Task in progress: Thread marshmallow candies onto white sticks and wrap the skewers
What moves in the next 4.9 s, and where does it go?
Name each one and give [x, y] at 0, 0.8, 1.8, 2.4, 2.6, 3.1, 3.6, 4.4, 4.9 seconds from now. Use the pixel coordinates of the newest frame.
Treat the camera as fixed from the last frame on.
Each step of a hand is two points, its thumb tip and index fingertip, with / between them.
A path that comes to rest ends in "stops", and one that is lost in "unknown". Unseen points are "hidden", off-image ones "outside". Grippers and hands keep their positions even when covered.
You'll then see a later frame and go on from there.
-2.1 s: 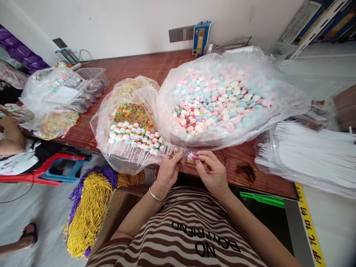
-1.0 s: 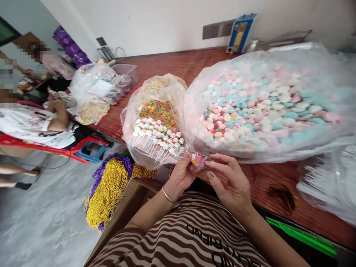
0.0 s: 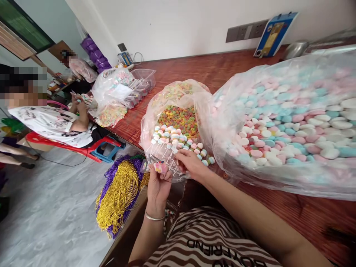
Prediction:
clear printed candy wrapper: [160, 168] [212, 167] [221, 173] [223, 170] [222, 169] [228, 171] [249, 184] [260, 193] [239, 176]
marshmallow skewer on white stick: hidden [251, 189] [266, 205] [265, 202] [266, 198] [264, 197] [333, 183] [300, 176] [296, 206]
left hand: [151, 161]/[158, 169] [212, 158]/[208, 171] [225, 170]/[215, 170] [228, 162]/[222, 161] [228, 160]/[221, 162] [233, 161]/[230, 170] [264, 187]/[246, 183] [281, 201]/[265, 199] [250, 175]/[241, 180]
right hand: [173, 156]/[177, 161] [303, 234]/[283, 216] [340, 262]/[323, 237] [335, 252]/[315, 238] [333, 247]/[314, 236] [317, 240]/[303, 234] [309, 220]/[296, 218] [293, 210]/[291, 221] [341, 255]/[317, 234]

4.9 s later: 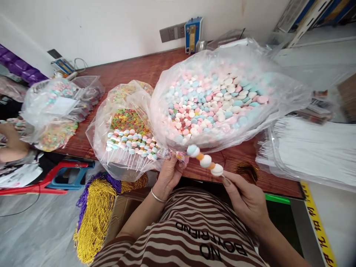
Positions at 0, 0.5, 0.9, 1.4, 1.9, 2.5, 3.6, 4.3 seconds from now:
clear printed candy wrapper: [172, 154] [171, 155] [172, 156] [173, 151] [178, 150] [179, 151] [181, 150] [180, 153]
marshmallow skewer on white stick: [205, 161] [204, 171] [203, 175] [203, 168] [200, 165] [195, 166] [192, 162] [190, 165]
left hand: [177, 151]/[177, 157] [177, 154]/[176, 156] [175, 157]/[176, 159] [183, 152]/[183, 152] [186, 156]/[186, 155] [178, 146]/[186, 139] [185, 142]/[192, 147] [182, 137]/[183, 141]
right hand: [224, 180]/[216, 173] [229, 190]/[219, 182] [227, 191]/[216, 188] [225, 188]/[221, 188] [218, 184]/[215, 185] [214, 184]/[210, 184] [207, 176]/[204, 184] [201, 179]/[192, 185]

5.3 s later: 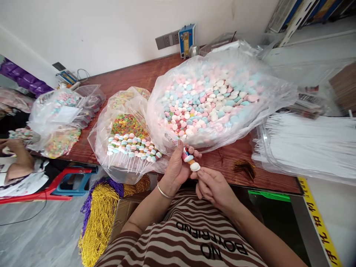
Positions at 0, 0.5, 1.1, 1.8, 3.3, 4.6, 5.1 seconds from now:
clear printed candy wrapper: [179, 148] [172, 144] [174, 145] [167, 142] [172, 139] [174, 138] [176, 140]
marshmallow skewer on white stick: [189, 158] [186, 158] [187, 156] [182, 156] [185, 157] [187, 156] [188, 156]
left hand: [181, 138]/[188, 148] [177, 135]/[180, 140] [178, 138]/[186, 145] [170, 136]/[174, 142] [178, 141]/[179, 138] [179, 141]/[185, 145] [179, 140]/[186, 144]
right hand: [198, 171]/[192, 179] [196, 171]/[192, 178] [195, 168]/[195, 178] [192, 174]/[190, 174] [196, 168]/[195, 176] [199, 168]/[200, 177] [199, 170]/[194, 181]

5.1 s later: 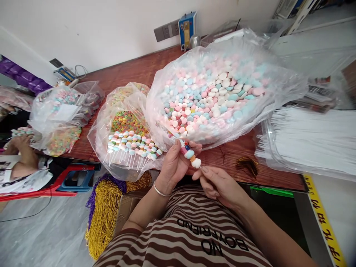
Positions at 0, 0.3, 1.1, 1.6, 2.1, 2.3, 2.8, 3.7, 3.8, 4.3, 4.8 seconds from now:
clear printed candy wrapper: [176, 137] [177, 136] [175, 140] [175, 138] [176, 142] [175, 139] [175, 140] [183, 144] [183, 144] [179, 142] [180, 140]
marshmallow skewer on white stick: [189, 154] [191, 153] [186, 154] [183, 149] [184, 147] [184, 146] [183, 147] [185, 147] [185, 146] [182, 146] [180, 140]
left hand: [179, 137]/[187, 141] [183, 137]/[189, 142] [172, 123]/[179, 123] [172, 125]/[182, 130] [180, 131]/[187, 133] [179, 130]/[188, 133] [173, 132]/[189, 138] [190, 136]/[195, 138] [191, 136]/[195, 138] [178, 131]/[191, 138] [186, 137]/[196, 138]
right hand: [200, 167]/[195, 178] [202, 167]/[199, 165] [199, 167]/[194, 177] [197, 165]/[193, 173] [201, 165]/[195, 157] [202, 164]/[198, 159] [202, 165]/[198, 175] [198, 162]/[197, 166] [198, 163]/[197, 160] [198, 165]/[196, 171] [198, 165]/[196, 170]

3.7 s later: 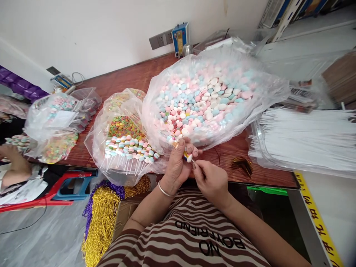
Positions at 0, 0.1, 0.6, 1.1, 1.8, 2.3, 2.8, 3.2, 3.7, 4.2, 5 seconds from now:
clear printed candy wrapper: [178, 147] [178, 146] [174, 145] [175, 143] [183, 139] [179, 143] [182, 140] [162, 142] [175, 155] [180, 154] [165, 157]
marshmallow skewer on white stick: [180, 149] [180, 149] [178, 149] [175, 143] [183, 139] [179, 143] [182, 140] [162, 142] [175, 155] [180, 154] [165, 157]
left hand: [184, 139]/[189, 141] [185, 139]/[189, 141] [172, 135]/[185, 141] [180, 140]/[190, 141] [194, 150]/[200, 146] [193, 153]/[196, 153] [195, 159]/[200, 153] [176, 158]/[175, 158] [177, 161]/[178, 161] [175, 161]/[176, 165] [158, 166]/[160, 169]
right hand: [193, 164]/[193, 167] [193, 165]/[192, 162] [193, 166]/[192, 173] [193, 166]/[192, 171] [197, 159]/[195, 165] [192, 160]/[190, 160] [195, 159]/[195, 166] [204, 168]/[202, 170] [224, 160]/[224, 162] [227, 159]/[222, 160] [193, 165]/[192, 167]

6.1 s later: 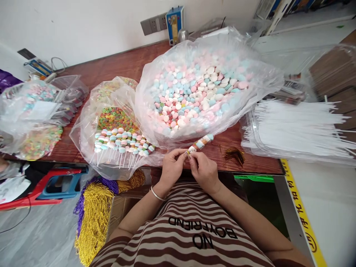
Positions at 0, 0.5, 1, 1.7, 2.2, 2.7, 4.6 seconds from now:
clear printed candy wrapper: [200, 144] [193, 140] [202, 149] [178, 180] [184, 181] [188, 190] hidden
marshmallow skewer on white stick: [200, 144] [193, 140] [202, 149] [177, 182] [184, 182] [187, 187] hidden
gold twist tie: [188, 153] [190, 151] [189, 156] [188, 163] hidden hidden hidden
left hand: [188, 154]/[190, 152] [193, 151]/[189, 153] [189, 154]/[190, 154] [148, 156]/[186, 162] [136, 166]/[184, 160] [188, 191]/[206, 167] [192, 185]/[199, 177]
right hand: [190, 157]/[188, 159] [194, 151]/[194, 155] [191, 157]/[190, 158] [190, 165]/[192, 171] [191, 160]/[190, 164] [183, 163]/[182, 168] [274, 80]/[271, 83]

